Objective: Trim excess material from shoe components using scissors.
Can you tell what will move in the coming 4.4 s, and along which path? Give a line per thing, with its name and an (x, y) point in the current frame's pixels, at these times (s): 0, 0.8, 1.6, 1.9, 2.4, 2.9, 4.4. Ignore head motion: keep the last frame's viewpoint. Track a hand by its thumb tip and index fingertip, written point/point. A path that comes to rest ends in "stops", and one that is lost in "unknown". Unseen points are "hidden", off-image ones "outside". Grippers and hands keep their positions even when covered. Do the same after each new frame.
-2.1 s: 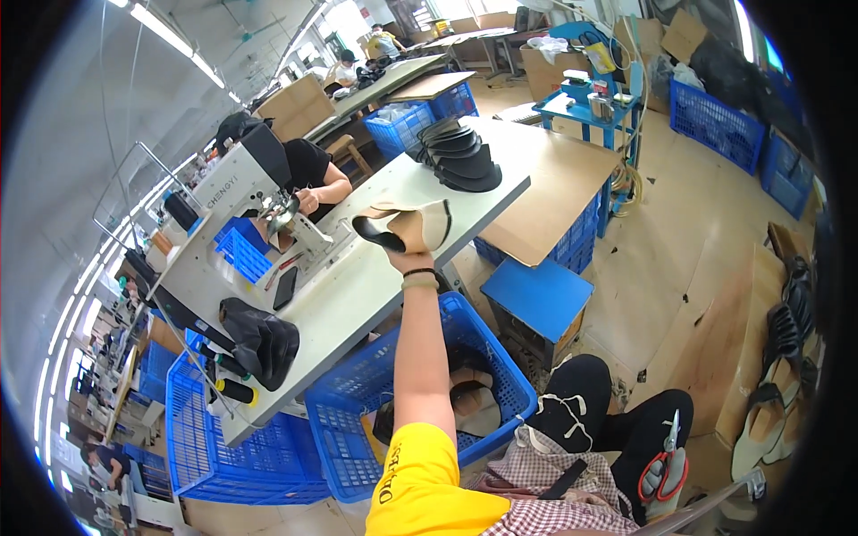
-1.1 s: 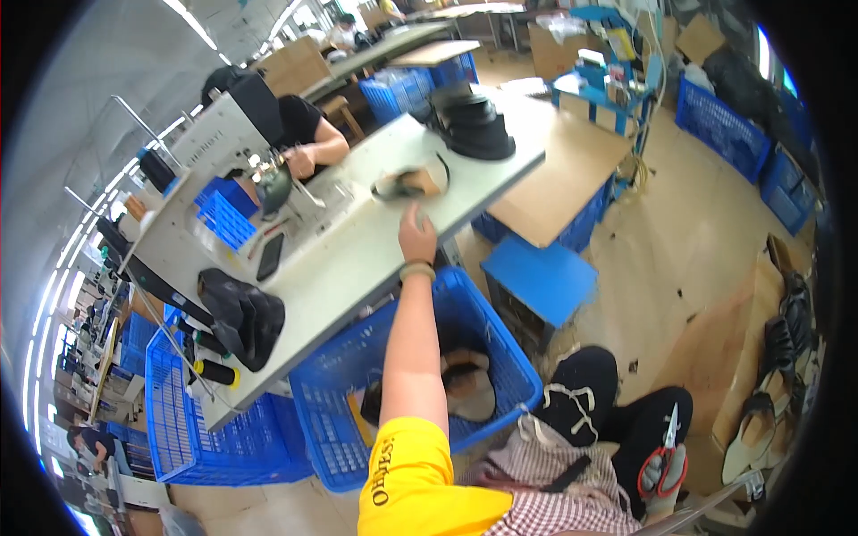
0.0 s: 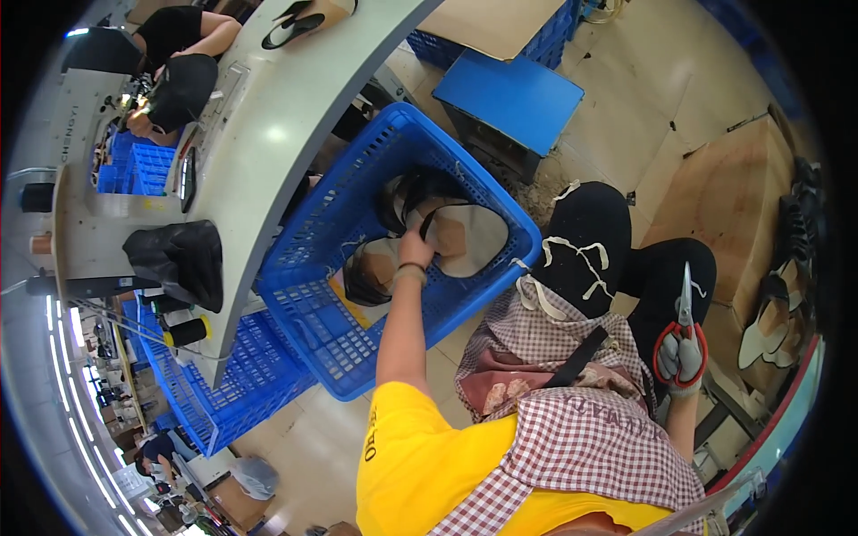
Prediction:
red-handled scissors: (685, 326) (709, 281) (720, 259) (726, 280) (685, 355) (668, 352) (658, 357)
black and cream shoe upper: (463, 237) (664, 299) (681, 284) (692, 290) (708, 297) (711, 300) (697, 292)
left hand: (426, 237)/(422, 222) (595, 226)/(595, 216) (624, 306)/(632, 288) (643, 290)/(640, 285) (652, 300)/(658, 299) (646, 300)/(650, 297) (650, 321)/(650, 318)
right hand: (690, 330)/(682, 303) (689, 276)/(721, 245) (711, 262)/(726, 250) (721, 277)/(725, 264) (691, 369)/(687, 329) (678, 363)/(660, 330) (672, 362)/(658, 333)

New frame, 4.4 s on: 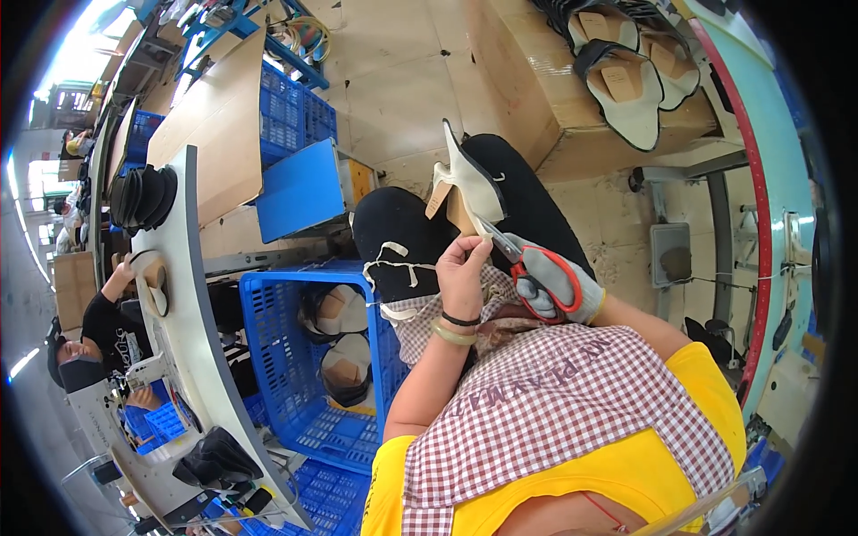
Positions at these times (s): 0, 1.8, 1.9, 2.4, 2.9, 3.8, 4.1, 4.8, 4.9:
red-handled scissors: (520, 261) (529, 260) (527, 258) (529, 257) (521, 252) (503, 220) (503, 221) (539, 209) (534, 220)
black and cream shoe upper: (465, 192) (468, 209) (470, 206) (478, 206) (479, 203) (473, 196) (484, 194) (495, 211) (495, 213)
left hand: (486, 243)/(485, 241) (477, 278)/(477, 272) (473, 237)/(466, 234) (490, 238)/(484, 238) (495, 242)/(488, 245) (490, 267)/(487, 268) (473, 215)/(459, 206) (480, 207)/(477, 208) (472, 206)/(473, 204)
right hand: (529, 255)/(508, 241) (535, 257)/(522, 244) (535, 257)/(520, 244) (541, 246)/(516, 248) (523, 247)/(510, 238) (506, 208)/(505, 229) (510, 208)/(505, 230) (540, 220)/(528, 201) (533, 234)/(521, 207)

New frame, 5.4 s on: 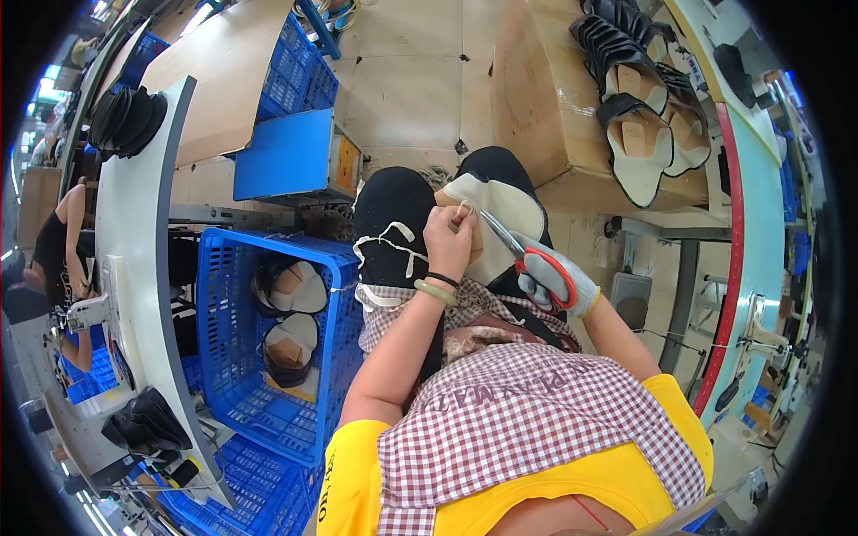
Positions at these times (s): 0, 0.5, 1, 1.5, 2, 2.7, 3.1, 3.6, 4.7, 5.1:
red-handled scissors: (520, 253) (517, 254) (519, 253) (519, 252) (515, 246) (518, 230) (509, 218) (496, 214) (470, 220) (482, 241)
black and cream shoe upper: (493, 221) (493, 221) (493, 221) (494, 221) (494, 218) (495, 215) (490, 214) (486, 213) (447, 201) (438, 205)
left hand: (473, 217)/(467, 217) (472, 206)/(472, 210) (467, 210)/(469, 215) (468, 208)/(468, 213) (465, 210)/(465, 215) (475, 217)/(475, 221) (483, 223)/(480, 230) (468, 216)/(465, 208) (419, 205)/(420, 212) (438, 233)/(436, 241)
right hand: (528, 259)/(513, 240) (525, 257)/(509, 242) (524, 255)/(508, 241) (527, 250)/(510, 253) (518, 256)/(505, 237) (524, 234)/(508, 221) (508, 220)/(501, 221) (494, 222)/(487, 211) (475, 217)/(460, 224) (498, 236)/(472, 240)

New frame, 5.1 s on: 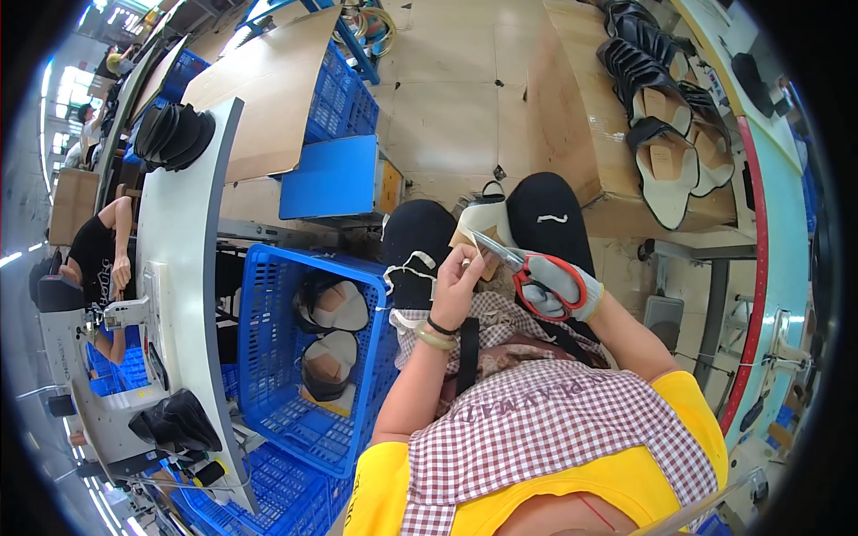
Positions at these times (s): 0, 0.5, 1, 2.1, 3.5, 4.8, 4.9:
red-handled scissors: (521, 265) (564, 308) (577, 309) (566, 225) (702, 249) (666, 195) (666, 216)
black and cream shoe upper: (481, 230) (525, 253) (539, 263) (593, 310) (682, 190) (669, 169) (669, 175)
stack of shoe uppers: (664, 167) (664, 167) (664, 167) (664, 167) (664, 167) (654, 146) (656, 150)
left hand: (481, 258)/(478, 265) (531, 313)/(528, 314) (529, 341)/(529, 341) (577, 357)/(599, 347) (646, 162)/(639, 125) (643, 176)/(614, 134) (643, 168)/(617, 130)
right hand: (536, 261)/(512, 264) (583, 303)/(548, 295) (601, 298)/(570, 322) (594, 228)/(566, 204) (697, 236)/(709, 236) (657, 184)/(674, 183) (654, 207)/(669, 207)

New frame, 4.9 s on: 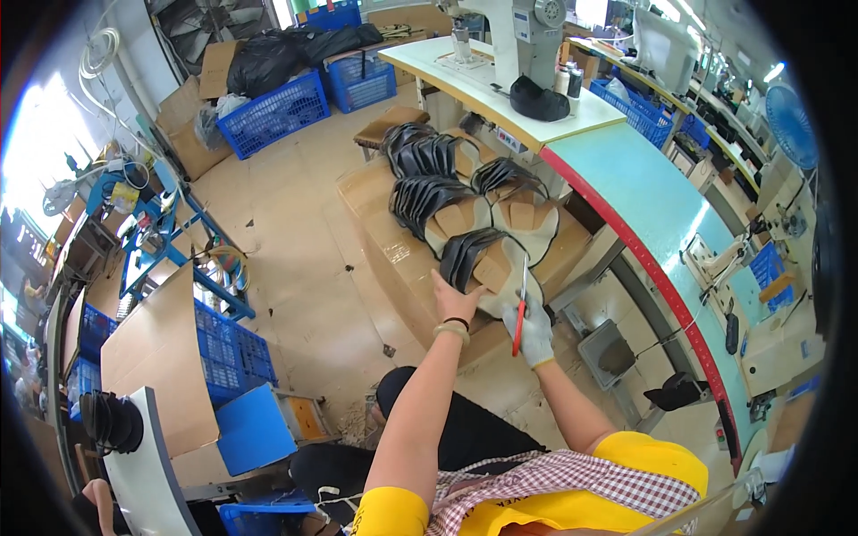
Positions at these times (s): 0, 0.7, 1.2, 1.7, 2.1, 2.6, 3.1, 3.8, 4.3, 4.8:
red-handled scissors: (521, 306) (497, 260) (429, 219) (383, 193) (432, 167) (428, 288) (413, 342) (400, 364) (415, 469) (406, 428)
black and cream shoe upper: (501, 272) (469, 236) (444, 249) (405, 224) (435, 199) (389, 223) stops
stack of shoe uppers: (477, 263) (444, 222) (425, 225) (386, 203) (416, 169) (380, 185) stops
black and cream shoe upper: hidden hidden hidden hidden hidden outside (335, 527) (300, 533) (385, 494) (380, 515)
left hand: (478, 285)/(439, 270) (441, 238)/(413, 240) (431, 270)/(414, 255) (435, 282)/(427, 269) (379, 332)/(384, 331) outside (339, 529)/(338, 529) outside (416, 523)/(415, 514) (330, 530)/(346, 527)
right hand: (506, 310)/(521, 294) (481, 263)/(498, 247) (416, 228)/(432, 206) (369, 198)/(387, 182) (427, 162)/(431, 154) (410, 286)/(402, 262) (395, 345)/(390, 319) (387, 375)/(383, 347) (407, 483)/(389, 465) (399, 448)/(382, 424)

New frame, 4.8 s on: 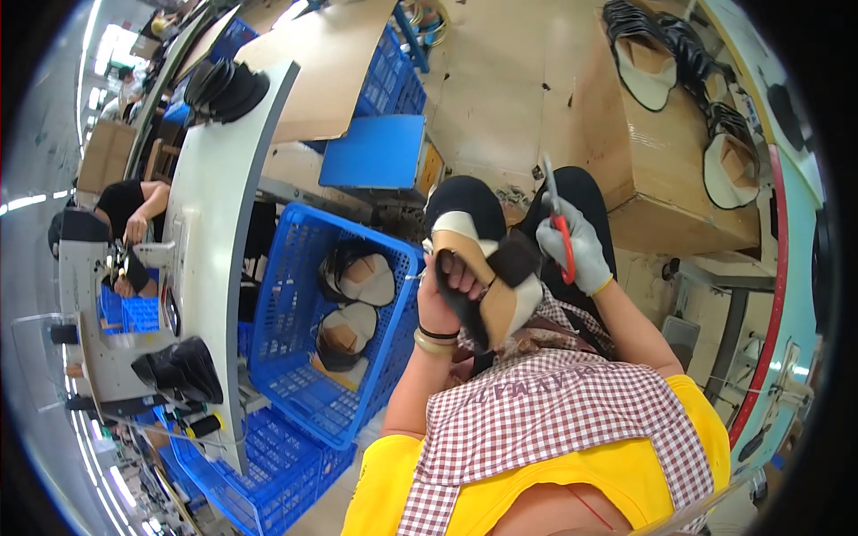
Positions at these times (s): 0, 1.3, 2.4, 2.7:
red-handled scissors: (560, 225) (537, 202) (694, 172) (684, 137)
black and cream shoe upper: (483, 281) (481, 258) (634, 120) (665, 93)
left hand: (415, 264)/(441, 269) (429, 267)/(452, 252) (579, 121)/(572, 91) (445, 180)/(447, 170)
right hand: (542, 237)/(540, 207) (517, 220)/(520, 201) (662, 160)/(680, 154) (671, 124)/(679, 129)

